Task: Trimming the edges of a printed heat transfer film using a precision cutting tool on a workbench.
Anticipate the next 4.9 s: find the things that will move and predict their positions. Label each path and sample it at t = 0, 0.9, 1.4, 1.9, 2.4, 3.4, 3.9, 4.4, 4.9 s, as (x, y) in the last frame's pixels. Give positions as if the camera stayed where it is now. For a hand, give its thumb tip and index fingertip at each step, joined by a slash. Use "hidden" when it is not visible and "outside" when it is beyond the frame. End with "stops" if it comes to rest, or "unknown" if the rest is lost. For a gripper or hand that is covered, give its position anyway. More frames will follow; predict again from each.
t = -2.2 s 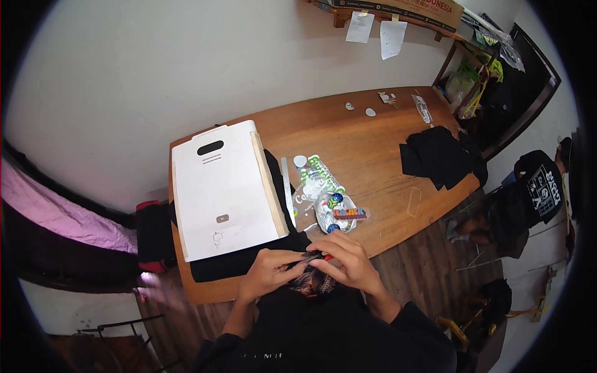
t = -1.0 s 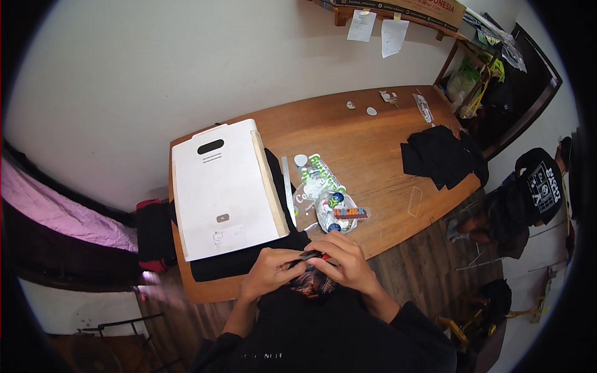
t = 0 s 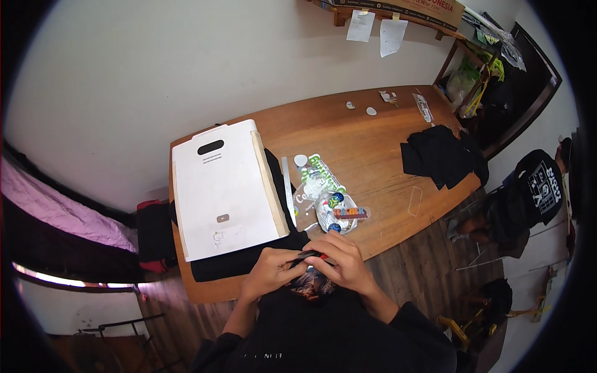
printed heat transfer film: (312, 281) (313, 275) (307, 269) (299, 252) (295, 240) (254, 272) (245, 230) (246, 232) (242, 238)
red-handled thread snips: (319, 255) (357, 214) (353, 215) (341, 231) (341, 234) (327, 243) (323, 245) (316, 238) (311, 244)
left hand: (302, 263)/(304, 254) (301, 252)/(303, 247) (291, 246)/(292, 240) (280, 233)/(282, 229) (286, 236)/(270, 210) (301, 266)/(264, 211) (290, 237)/(287, 229) (287, 235)/(277, 220) (284, 240)/(273, 223)
right hand: (306, 259)/(308, 247) (347, 221)/(347, 206) (355, 206)/(346, 193) (324, 233)/(317, 224) (316, 232)/(316, 222) (299, 237)/(309, 234) (301, 240)/(306, 232) (311, 241)/(303, 227) (303, 249)/(301, 235)

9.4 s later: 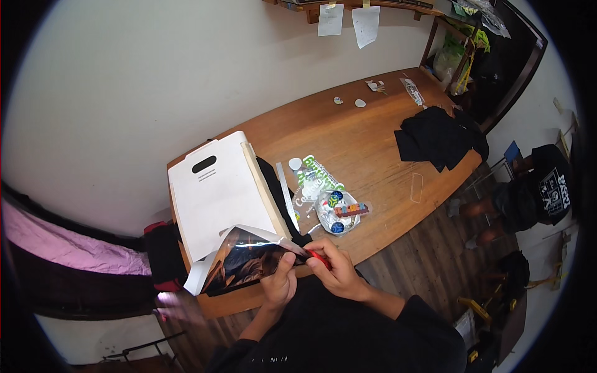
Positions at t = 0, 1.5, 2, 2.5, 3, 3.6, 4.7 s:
printed heat transfer film: (243, 260) (269, 235) (288, 235) (283, 232) (265, 232) (262, 235) (262, 240)
red-handled thread snips: (316, 256) (342, 235) (340, 236) (340, 229) (315, 235) (313, 242) (308, 246)
left hand: (283, 255)/(272, 240) (285, 278)/(260, 234) (304, 252)/(293, 237) (311, 250)/(303, 239) (298, 246)/(290, 236) (295, 249)/(288, 240) (294, 253)/(285, 246)
right hand: (303, 261)/(303, 248) (318, 235)/(320, 224) (319, 232)/(319, 222) (318, 228)/(318, 215) (314, 242)/(302, 227) (309, 247)/(305, 235) (302, 253)/(301, 242)

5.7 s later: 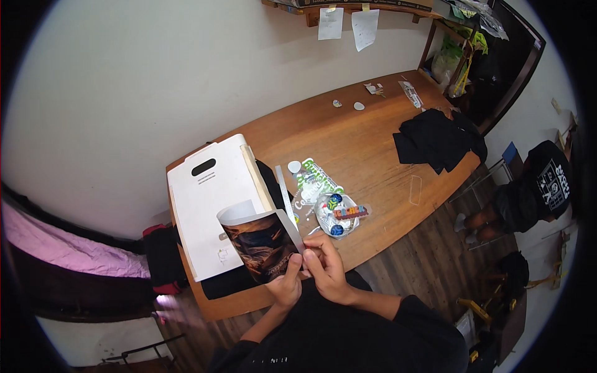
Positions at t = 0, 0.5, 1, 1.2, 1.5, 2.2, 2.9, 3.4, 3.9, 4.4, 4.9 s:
left hand: (293, 254)/(283, 247) (292, 255)/(285, 248) (293, 255)/(289, 250) (294, 254)/(290, 250) (294, 258)/(286, 248) (295, 257)/(289, 248) (296, 258)/(293, 248) stops
right hand: (302, 253)/(300, 245) (306, 250)/(302, 241) (304, 254)/(301, 245) (305, 252)/(302, 244) (306, 251)/(302, 245) (307, 252)/(304, 245) (311, 248)/(307, 240) stops

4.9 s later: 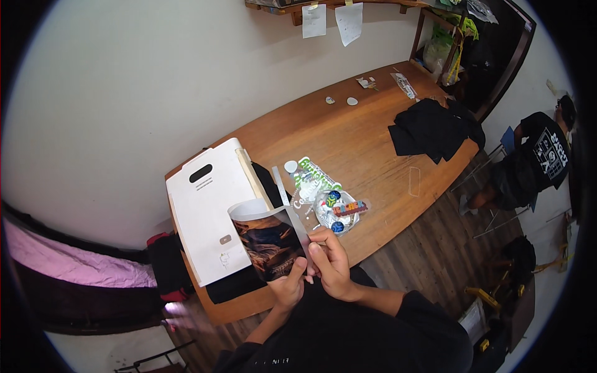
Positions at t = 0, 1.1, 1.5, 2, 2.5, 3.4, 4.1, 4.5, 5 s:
printed heat transfer film: (270, 242) (316, 224) (305, 272) (303, 272) (306, 277) stops
red-handled thread snips: (312, 245) (338, 236) (334, 251) (338, 252) (336, 257) stops
left hand: (297, 258)/(293, 248) (298, 309)/(304, 277) (302, 259)/(298, 244) (303, 260)/(301, 253) (309, 265)/(307, 258) stops
right hand: (308, 246)/(304, 240) (317, 236)/(314, 228) (315, 258)/(308, 249) (322, 264)/(321, 249) (319, 265)/(317, 253) (320, 270)/(320, 256) stops

